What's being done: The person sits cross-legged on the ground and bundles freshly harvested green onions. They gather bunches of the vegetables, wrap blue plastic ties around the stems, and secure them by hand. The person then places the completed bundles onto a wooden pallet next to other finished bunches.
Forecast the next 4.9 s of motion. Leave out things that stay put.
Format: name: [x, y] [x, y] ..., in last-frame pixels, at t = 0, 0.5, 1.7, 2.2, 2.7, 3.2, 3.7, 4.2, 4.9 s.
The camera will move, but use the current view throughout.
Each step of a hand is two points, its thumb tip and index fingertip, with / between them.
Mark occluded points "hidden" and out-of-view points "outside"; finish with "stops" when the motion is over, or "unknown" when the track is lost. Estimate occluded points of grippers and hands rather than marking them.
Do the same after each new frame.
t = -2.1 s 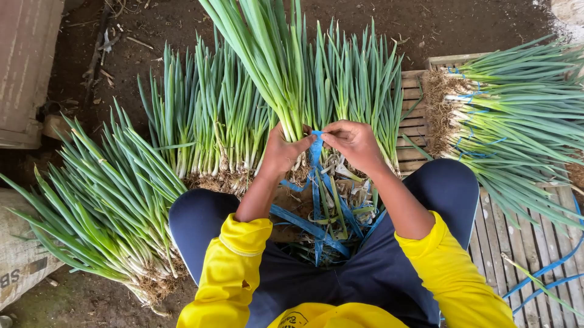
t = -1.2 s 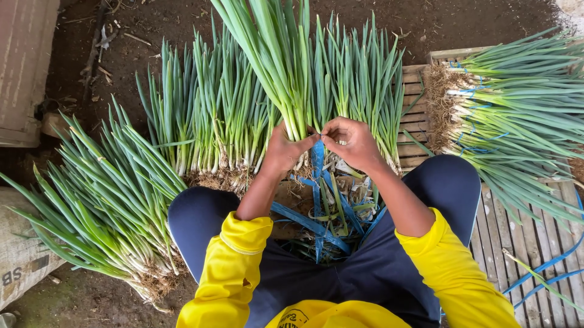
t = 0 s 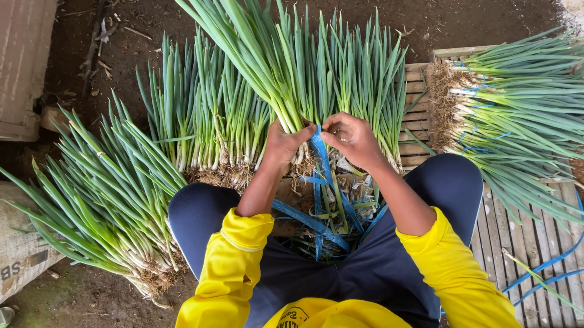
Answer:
bunch of green onions: [260, 66] [267, 66] [166, 63] [263, 64] [264, 67] [285, 64] [325, 70] [380, 79] [374, 83]
wide blue plastic strip: [322, 155] [324, 148] [277, 123] [324, 150] [351, 209] stops
thin blue plastic tie: hidden hidden hidden hidden hidden [360, 172] [352, 185] [343, 185] [350, 191]
left hand: [305, 135]/[297, 127] [317, 133]/[307, 118] [254, 106]/[243, 103] [300, 123]/[283, 115] [314, 133]/[311, 129] [313, 143]/[315, 136] [328, 152]/[327, 139] [343, 174]/[324, 143] [350, 170]/[336, 167]
right hand: [323, 139]/[323, 131] [325, 131]/[324, 128] [481, 117]/[490, 115] [320, 153]/[329, 163] [343, 165]/[343, 159] [353, 135]/[339, 136] [323, 138]/[330, 139] [332, 147]/[336, 148] [339, 135]/[353, 139]

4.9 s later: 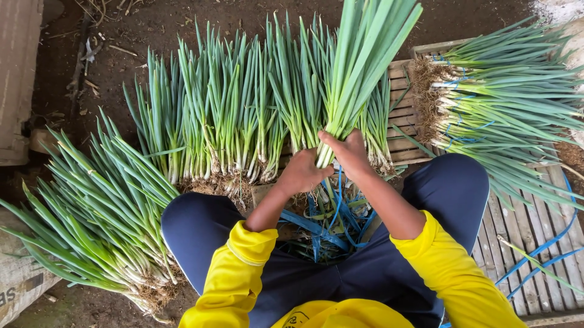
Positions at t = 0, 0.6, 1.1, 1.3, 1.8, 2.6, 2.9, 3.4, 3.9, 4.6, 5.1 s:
bunch of green onions: [354, 82] [300, 84] [305, 82] [315, 83] [337, 85] [312, 83] [341, 87] [320, 85] [342, 90] [313, 85] [295, 112]
thin blue plastic tie: [339, 190] [348, 189] [321, 161] [318, 164] [307, 130] [294, 125] [300, 136] [289, 136] [295, 133] [283, 128] [289, 158]
left hand: [338, 169]/[325, 167] [307, 147]/[303, 153] [312, 147]/[299, 144] [318, 150]/[305, 145] [327, 164]/[307, 134] [309, 155]/[303, 133] [330, 172]/[317, 128] [322, 159]/[321, 149] [331, 173]/[322, 122] [322, 150]/[318, 150] [315, 163]/[306, 173]
right hand: [325, 135]/[339, 138] [333, 134]/[322, 128] [320, 135]/[316, 134] [317, 141]/[312, 138] [319, 139]/[320, 132] [320, 144]/[316, 141] [321, 145]/[316, 143] [320, 146]/[317, 144] [324, 148]/[315, 145] [323, 150]/[322, 147] [323, 158]/[321, 155]

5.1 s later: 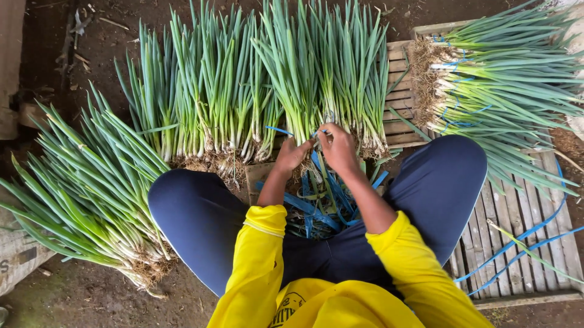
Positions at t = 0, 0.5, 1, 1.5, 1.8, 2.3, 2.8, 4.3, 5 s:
bunch of green onions: [292, 84] [299, 97] [299, 98] [302, 98] [304, 96] [306, 97] [304, 98] [318, 100] [319, 99]
thin blue plastic tie: [285, 132] [313, 121] [316, 143] [301, 144] [301, 144] [303, 144] [304, 145] [313, 152] [314, 154]
left hand: [311, 138]/[302, 149] [316, 156]/[307, 166] [319, 160]/[296, 149] [304, 153]/[301, 148] [303, 152]/[302, 151] [304, 153]/[303, 152] [304, 153]/[306, 152] [309, 151]/[312, 147] [312, 154]/[313, 155]
right hand: [319, 132]/[318, 130] [309, 148]/[315, 143] [309, 150]/[320, 139] [314, 152]/[322, 143] [312, 153]/[320, 144] [317, 151]/[324, 140] [312, 155]/[314, 144] [318, 155]/[315, 149] [320, 154]/[317, 149]

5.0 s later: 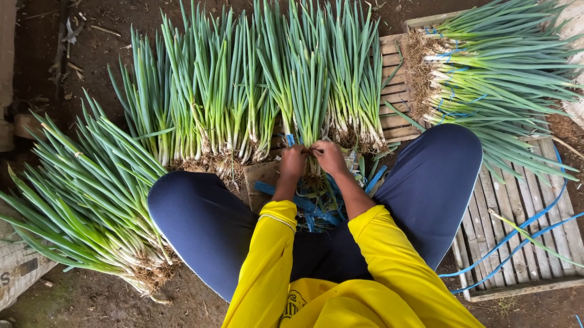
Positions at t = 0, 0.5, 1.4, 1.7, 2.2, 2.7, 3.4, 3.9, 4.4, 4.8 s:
right hand: [313, 150]/[310, 145] [315, 155]/[311, 150] [317, 153]/[319, 149] [307, 158]/[317, 155] [314, 154]/[315, 150] [319, 155]/[322, 157] [314, 147]/[316, 147] [318, 147]/[320, 146] [314, 150]/[314, 147] [310, 153]/[310, 151]

